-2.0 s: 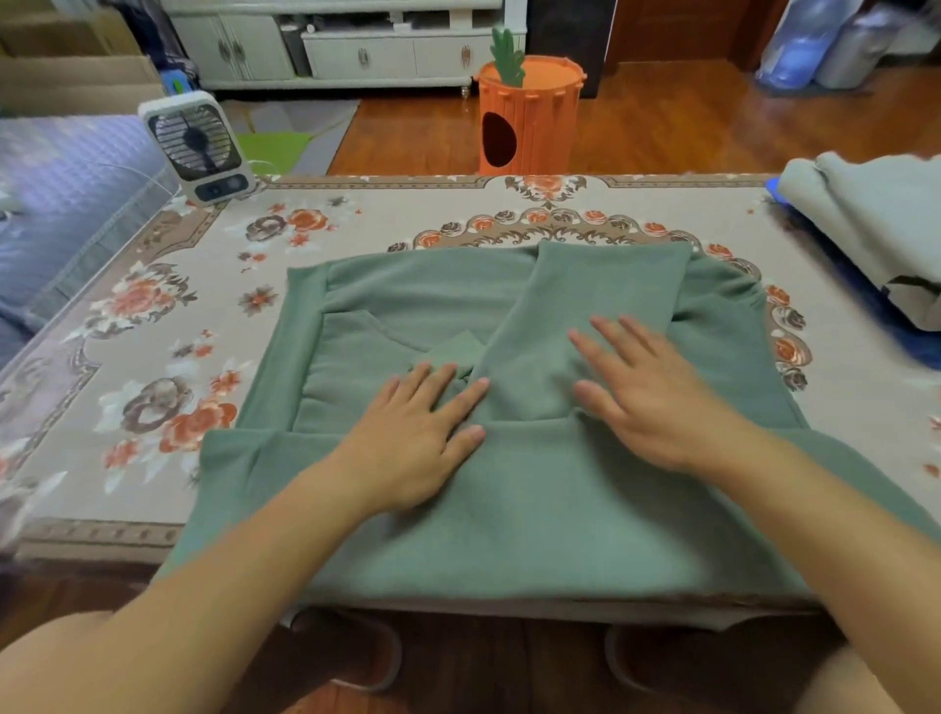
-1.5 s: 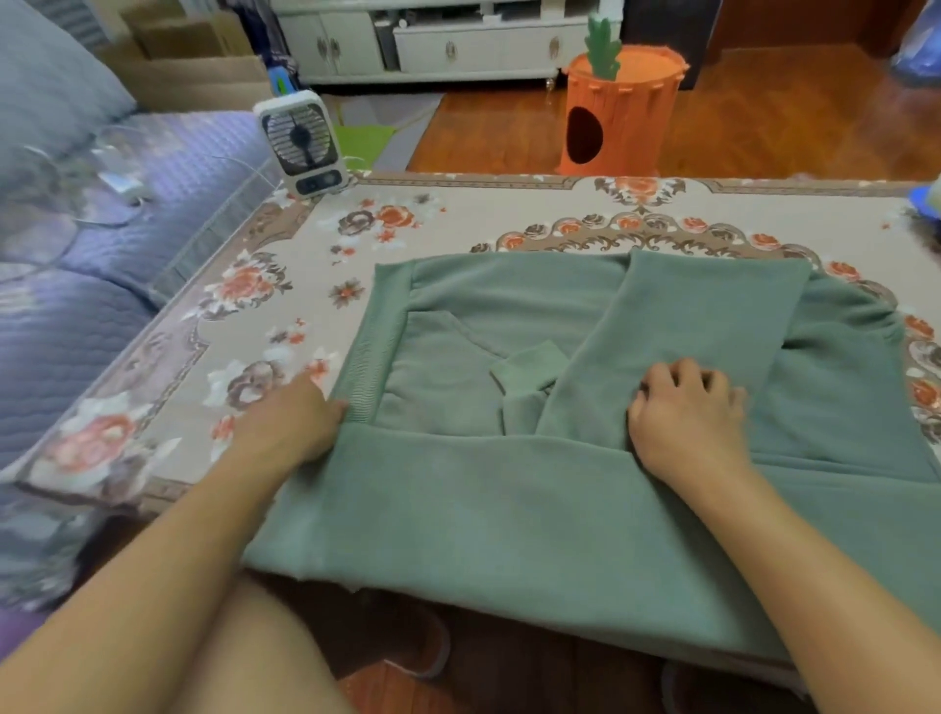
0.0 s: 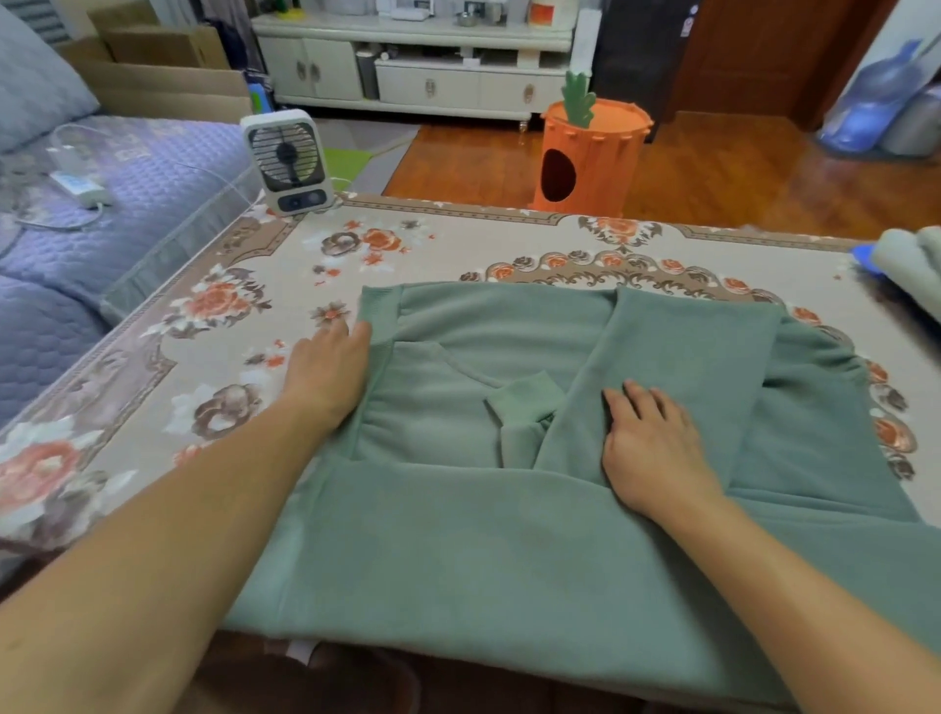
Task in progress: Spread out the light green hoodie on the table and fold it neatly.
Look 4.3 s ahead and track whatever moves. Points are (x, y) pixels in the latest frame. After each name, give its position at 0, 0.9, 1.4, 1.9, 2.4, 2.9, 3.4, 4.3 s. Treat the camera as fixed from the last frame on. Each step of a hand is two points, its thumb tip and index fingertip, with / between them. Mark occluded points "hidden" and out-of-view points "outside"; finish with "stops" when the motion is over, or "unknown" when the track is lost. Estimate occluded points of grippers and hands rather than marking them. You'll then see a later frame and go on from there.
light green hoodie: (573, 478) (568, 443) (574, 425) (617, 499) (608, 519) (577, 520) (576, 518) (600, 523)
left hand: (347, 349)/(355, 339) (470, 293)/(459, 278) (485, 291)/(463, 288) (413, 417)/(424, 405) (375, 496)/(397, 485) (720, 484)/(713, 428) (722, 487)/(728, 430) (683, 458)/(671, 406)
right hand: (618, 429)/(613, 388) (671, 296)/(666, 288) (694, 328)/(696, 306) (821, 489)/(803, 451) (844, 519)/(767, 473) (898, 478)/(835, 441) (886, 489)/outside (698, 424)/(710, 383)

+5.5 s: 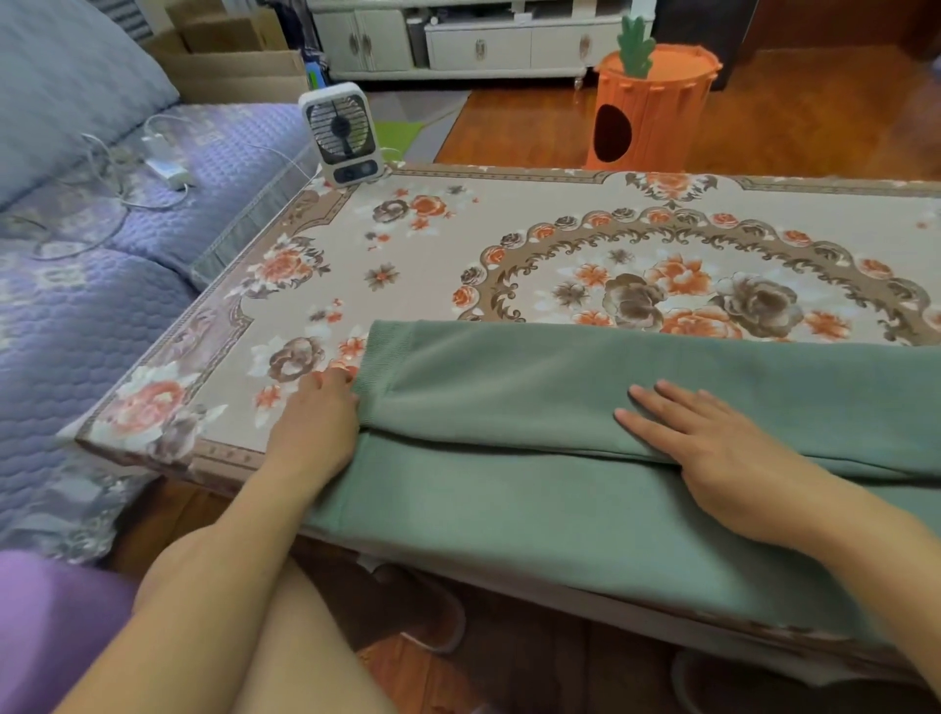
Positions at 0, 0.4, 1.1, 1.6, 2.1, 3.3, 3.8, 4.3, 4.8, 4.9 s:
light green hoodie: (632, 464) (642, 461) (615, 424) (564, 407) (637, 418) (710, 437) (697, 421) (721, 452) (711, 455) (712, 454)
left hand: (351, 394)/(345, 383) (396, 390)/(355, 399) (353, 294)/(322, 289) (354, 251)/(371, 249) (553, 260)/(554, 227) (917, 513)/(855, 468) outside/(933, 517) (689, 435)/(653, 360) (691, 438)/(650, 361) (696, 438)/(651, 364)
right hand: (688, 443)/(614, 398) (633, 479)/(614, 404) (627, 460)/(623, 384) (584, 456)/(580, 382) (721, 478)/(708, 397) outside/(931, 428) (718, 360)/(720, 312) (724, 328)/(725, 278) (669, 356)/(674, 307) (693, 357)/(702, 308)

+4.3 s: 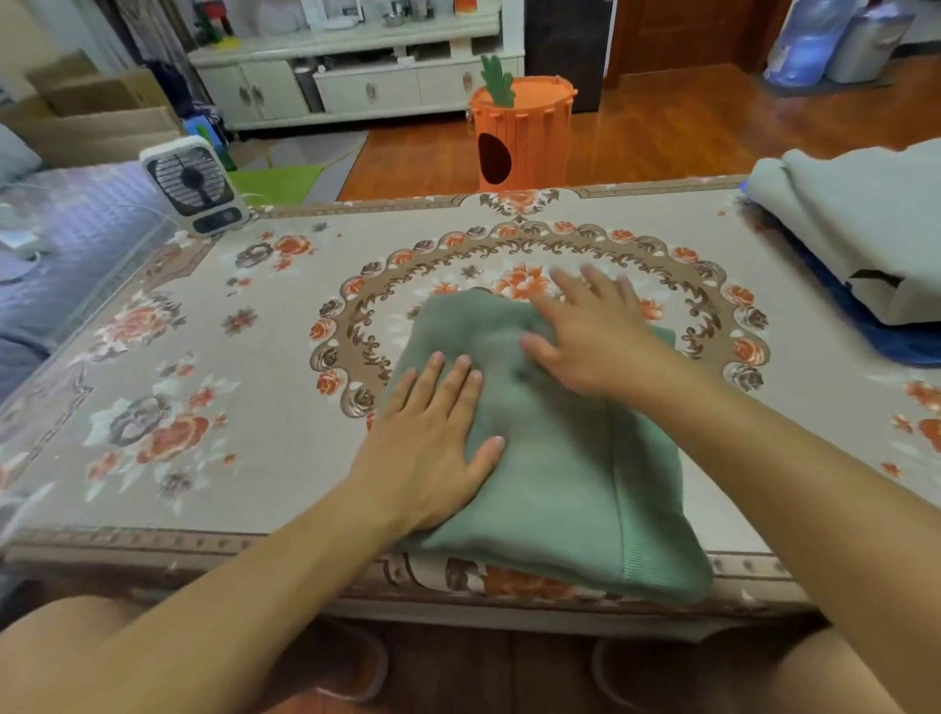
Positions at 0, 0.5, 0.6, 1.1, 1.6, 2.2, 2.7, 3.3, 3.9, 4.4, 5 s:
light green hoodie: (537, 442) (528, 439) (530, 439) (538, 437) (565, 395) (573, 403) (627, 408) outside outside outside outside
left hand: (497, 431)/(472, 365) (500, 433)/(470, 367) (504, 433)/(473, 369) (540, 430)/(517, 373) (404, 458)/(491, 435) (482, 397)/(440, 362) (531, 444)/(547, 436) outside outside/(912, 215) (919, 161)/(891, 135) (694, 186)/(670, 209)
right hand: (519, 327)/(523, 281) (490, 359)/(499, 313) (510, 357)/(521, 310) (507, 356)/(517, 310) (651, 381)/(700, 357) (650, 377)/(694, 345) (702, 420)/(693, 424) outside outside outside (790, 133)/(782, 144)

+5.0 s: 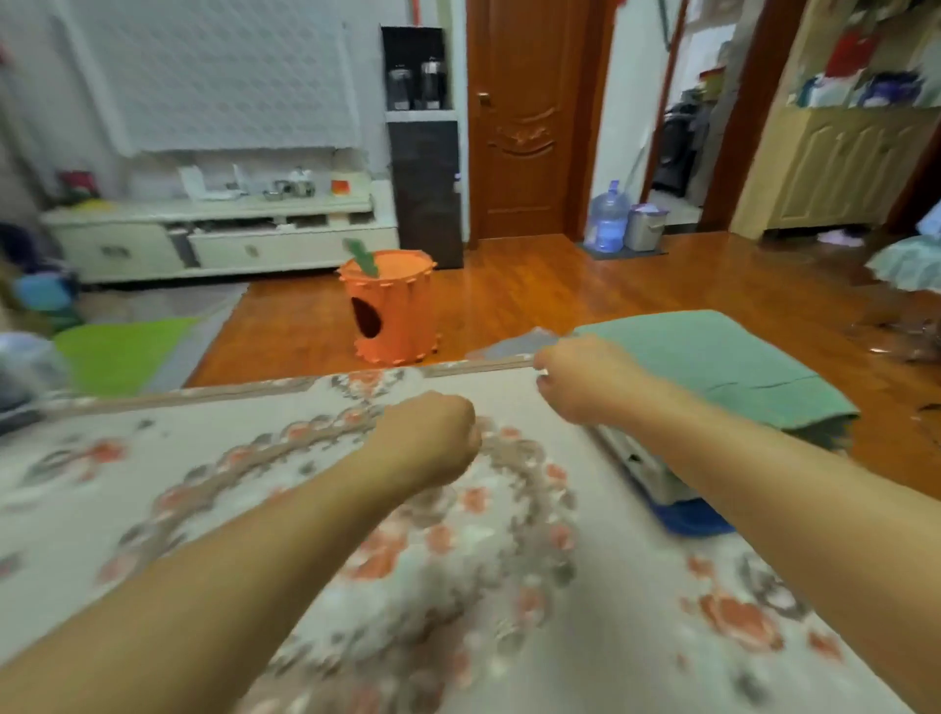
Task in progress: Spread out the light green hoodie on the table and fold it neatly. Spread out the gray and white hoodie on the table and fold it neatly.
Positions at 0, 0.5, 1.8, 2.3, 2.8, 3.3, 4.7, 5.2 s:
gray and white hoodie: hidden hidden hidden hidden hidden hidden (75, 704) (162, 669)
right hand: (535, 374)/(537, 375) outside unknown

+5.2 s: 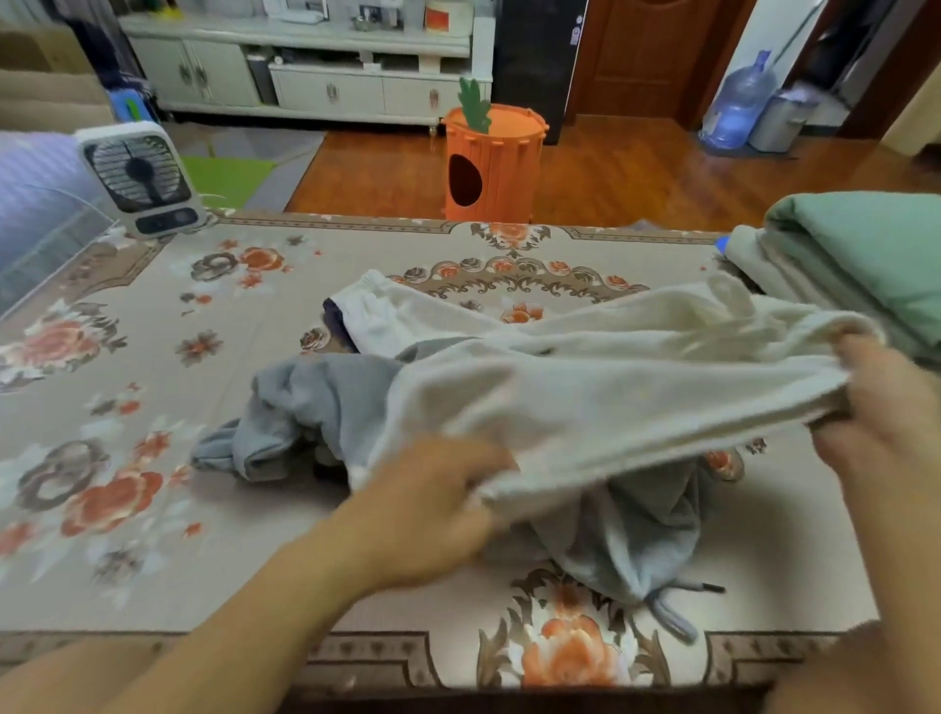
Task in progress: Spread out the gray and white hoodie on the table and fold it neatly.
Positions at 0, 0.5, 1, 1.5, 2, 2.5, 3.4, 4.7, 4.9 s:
gray and white hoodie: (529, 420) (499, 471) (458, 487) (408, 360) (431, 398) (412, 430) (433, 437) (383, 438) (393, 433)
left hand: (486, 513)/(515, 500) (320, 386)/(277, 348) (317, 515)/(326, 482) (125, 358)/(125, 327) (360, 371)/(344, 328) (311, 453)/(286, 489) (441, 456)/(446, 393) (335, 374)/(283, 336) (332, 381)/(313, 365)
right hand: (806, 342)/(813, 330) (593, 341)/(573, 317) (424, 379)/(434, 341) (710, 46)/(753, 39) (559, 311)/(571, 291) (603, 487)/(587, 501) (511, 441)/(471, 431) (392, 281)/(342, 238) (435, 387)/(414, 322)

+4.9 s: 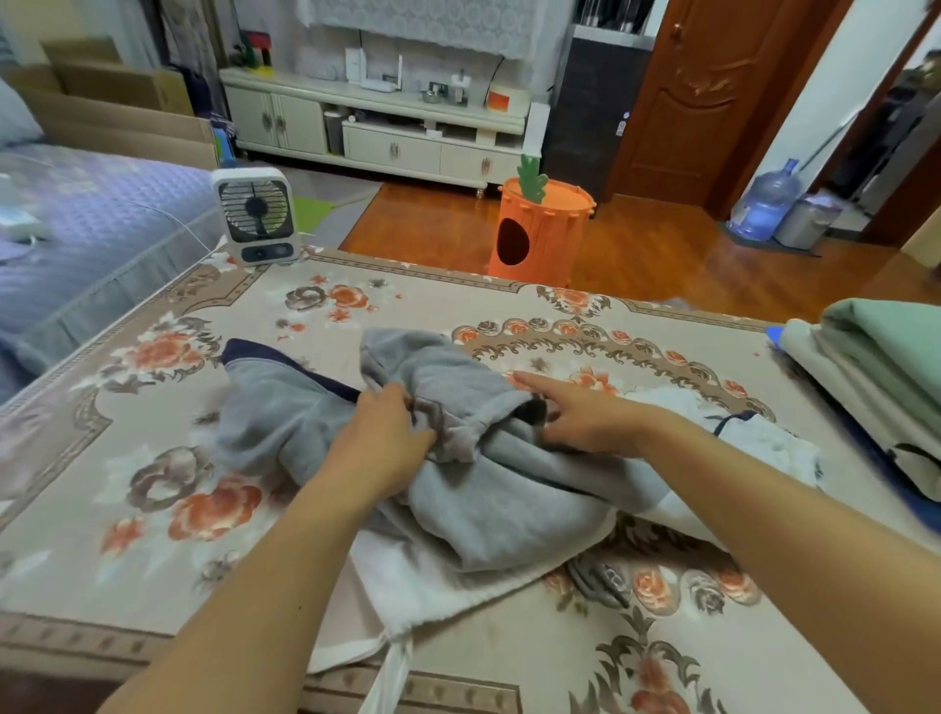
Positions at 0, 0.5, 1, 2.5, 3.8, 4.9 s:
gray and white hoodie: (485, 478) (461, 475) (502, 460) (581, 550) (521, 417) (520, 465)
left hand: (437, 421)/(416, 404) (354, 316)/(368, 298) (468, 350)/(427, 295) (399, 465)/(391, 433) (425, 243)/(414, 258) (602, 557)/(586, 547)
right hand: (530, 439)/(509, 375) (520, 371)/(484, 361) (530, 343)/(515, 351) (686, 426)/(673, 406) (654, 239)/(641, 229) outside

